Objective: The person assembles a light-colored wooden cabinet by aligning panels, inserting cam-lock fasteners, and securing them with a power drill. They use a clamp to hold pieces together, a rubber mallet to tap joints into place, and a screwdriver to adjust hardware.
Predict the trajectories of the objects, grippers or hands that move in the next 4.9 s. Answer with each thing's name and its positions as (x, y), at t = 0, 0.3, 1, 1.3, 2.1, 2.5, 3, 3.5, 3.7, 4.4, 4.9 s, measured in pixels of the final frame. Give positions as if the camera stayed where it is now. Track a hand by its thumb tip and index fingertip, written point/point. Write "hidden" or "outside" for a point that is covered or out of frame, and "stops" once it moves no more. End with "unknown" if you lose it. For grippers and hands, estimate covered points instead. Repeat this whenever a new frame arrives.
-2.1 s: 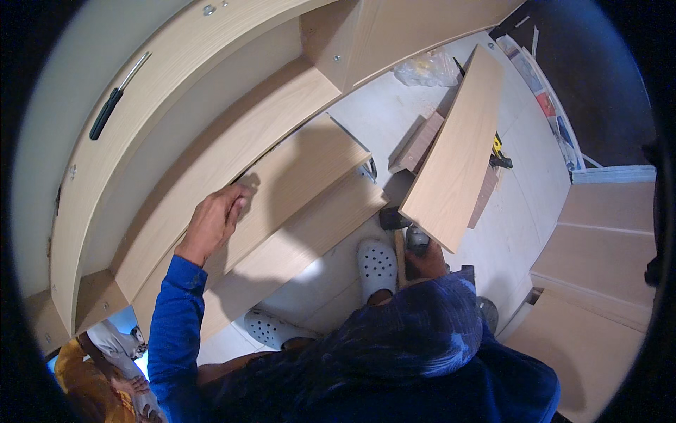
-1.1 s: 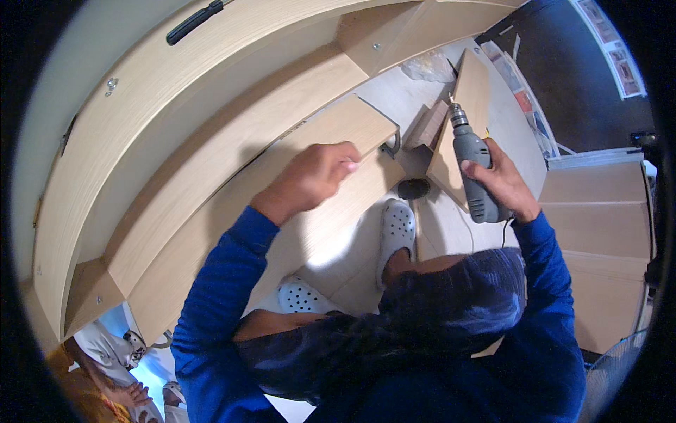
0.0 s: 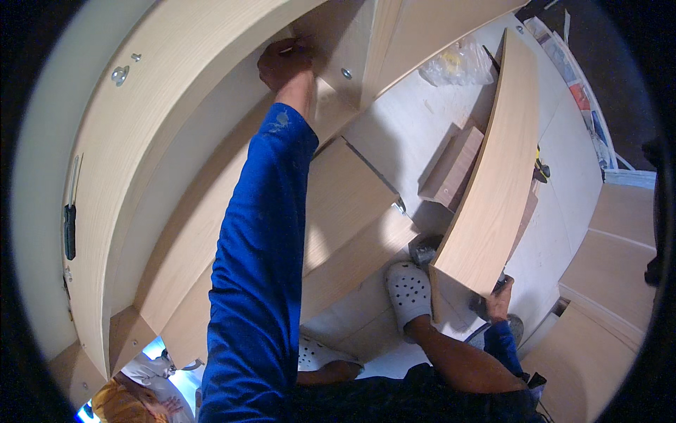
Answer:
gray and yellow corded power drill: (488, 298) (481, 297) (483, 306) (482, 305) (481, 311) (483, 312) (475, 299) stops
long light wooden panel: (333, 206) (333, 206) (333, 206) (333, 206) (333, 206) (333, 206) (333, 206) (333, 206) (333, 206) (333, 206) (254, 269)
left hand: (299, 44)/(295, 48) (296, 50)/(293, 49) (298, 60)/(297, 49) (306, 57)/(304, 54) (300, 34)/(298, 50) (302, 41)/(305, 54) (300, 45)/(302, 56) (315, 61)/(308, 57) (315, 59)/(307, 48) (290, 112)/(292, 112) (281, 271)/(266, 238)
right hand: (487, 283)/(501, 277) (483, 277)/(498, 269) (477, 284)/(492, 264) (480, 287)/(493, 267) (484, 290)/(487, 272) (494, 296)/(507, 270) (534, 247)/(554, 215) (327, 97)/(326, 95) (322, 92)/(322, 86) (315, 128)/(304, 108) (344, 154)/(346, 137)

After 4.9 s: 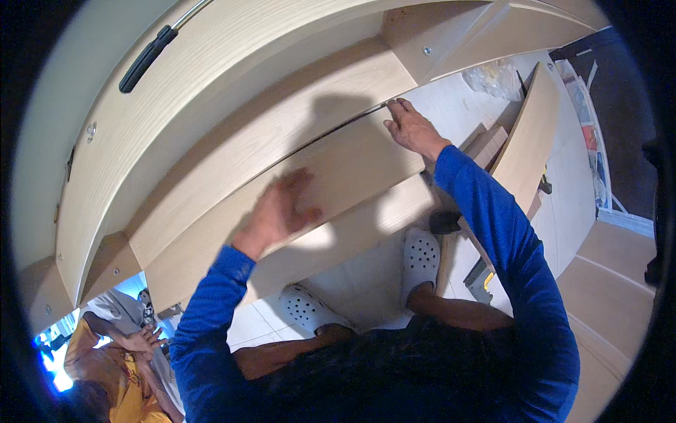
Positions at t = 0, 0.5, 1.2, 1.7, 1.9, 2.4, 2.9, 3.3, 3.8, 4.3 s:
long light wooden panel: (290, 199) (288, 219) (277, 225) (281, 223) (281, 223) (286, 213) (270, 205) (260, 213) (279, 195) (285, 192)
small metal screw: hidden hidden hidden hidden hidden (408, 106) (292, 110) stops
left hand: (313, 209)/(304, 175) (319, 243)/(327, 212) (323, 245)/(330, 213) (318, 244)/(328, 212) (316, 241)/(326, 210) (314, 230)/(325, 201) (308, 218)/(318, 186) (307, 217)/(319, 185) (302, 222)/(319, 186) (308, 223)/(310, 182)
right hand: (392, 120)/(395, 108) (407, 150)/(407, 131) (340, 149)/(349, 131) (344, 139)/(350, 130) (365, 127)/(370, 122) (412, 111)/(410, 112) (297, 109)/(293, 105) (292, 115)/(285, 107) (388, 58)/(393, 58) (420, 92)/(412, 71)

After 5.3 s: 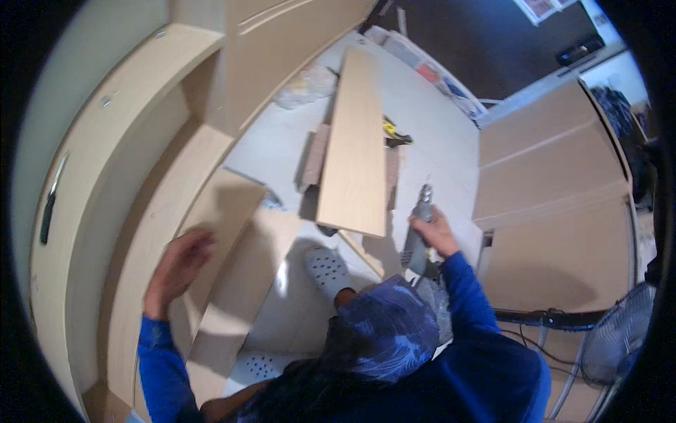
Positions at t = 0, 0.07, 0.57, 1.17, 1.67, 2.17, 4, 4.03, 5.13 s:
gray and yellow corded power drill: (418, 238) (417, 233) (246, 177) (215, 169) (217, 156) (211, 153) (286, 176) (290, 171) (222, 186)
left hand: (196, 247)/(197, 234) (223, 248)/(225, 232) (225, 154)/(242, 146) (192, 158)/(215, 150) (197, 147)/(217, 141) (194, 147)/(213, 142) (259, 212)/(290, 184) (264, 208)/(295, 181) (188, 180)/(225, 162)
right hand: (404, 219)/(413, 214) (411, 211)/(417, 206) (226, 116)/(249, 130) (295, 317)/(301, 296) (506, 253)/(506, 253) (518, 275)/(526, 270) (653, 174)/(655, 177) unknown

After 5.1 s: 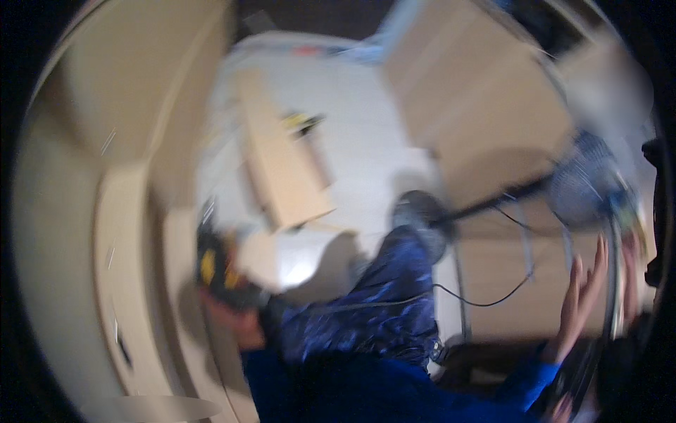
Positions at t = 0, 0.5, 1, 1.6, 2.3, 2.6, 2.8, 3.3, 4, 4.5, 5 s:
gray and yellow corded power drill: (219, 271) (189, 285) (177, 282) (177, 276) (173, 287) (171, 286) (171, 288) (176, 280) (176, 284) (177, 295) (176, 283)
left hand: (197, 283)/(209, 255) (173, 299)/(182, 274) (167, 285)/(174, 270) (169, 283)/(175, 266) (164, 292)/(166, 278) (170, 297)/(170, 277) (172, 299)/(173, 281) (166, 299)/(173, 274) (163, 303)/(164, 280) (163, 310)/(167, 288) (163, 296)/(162, 278)
right hand: (578, 257)/(593, 237) (231, 315)/(241, 291) (201, 287)/(195, 262) (104, 195)/(102, 182) (103, 198)/(104, 184) (112, 200)/(106, 189) (168, 243)/(173, 238) (154, 255)/(155, 252) (144, 256)/(144, 258) (151, 263)/(147, 261) (148, 254)/(145, 255)

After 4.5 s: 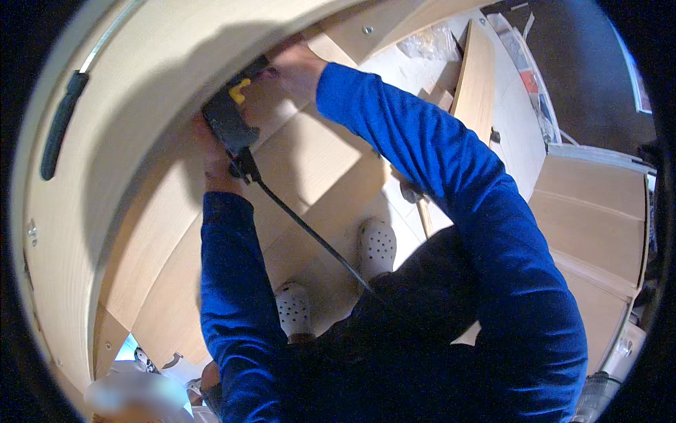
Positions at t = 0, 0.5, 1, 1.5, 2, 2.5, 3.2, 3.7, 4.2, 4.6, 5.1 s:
gray and yellow corded power drill: (229, 106) (247, 92) (253, 92) (254, 87) (252, 84) (249, 79) (255, 86) (257, 73) (256, 87) (250, 84) (252, 72)
left hand: (191, 103)/(225, 86) (211, 88)/(236, 71) (213, 90)/(239, 73) (208, 85)/(238, 67) (210, 82)/(240, 65) (208, 82)/(239, 65) (228, 53)/(259, 54) (234, 54)/(256, 57) (233, 52)/(257, 54) (230, 49)/(250, 50) (233, 55)/(253, 58)
right hand: (249, 40)/(245, 35) (266, 24)/(258, 24) (279, 17)/(264, 18) (281, 12)/(267, 15) (281, 13)/(267, 16) (281, 14)/(267, 14) (278, 8)/(261, 12) (275, 16)/(263, 22) outside unknown

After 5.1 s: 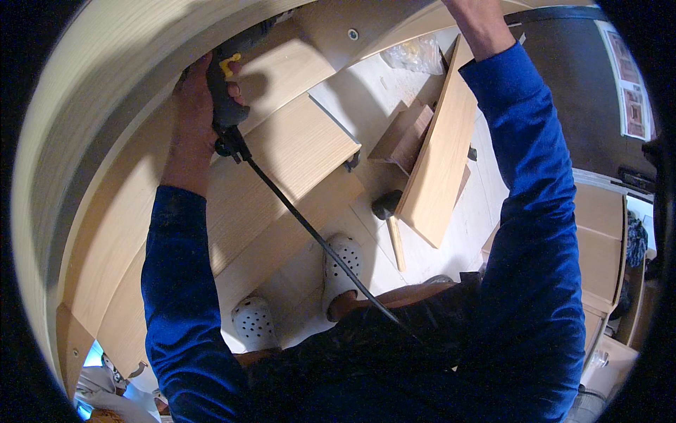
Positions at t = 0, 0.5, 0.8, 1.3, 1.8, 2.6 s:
gray and yellow corded power drill: (225, 72) (226, 72) (226, 72) (231, 75) (232, 88) (229, 78)

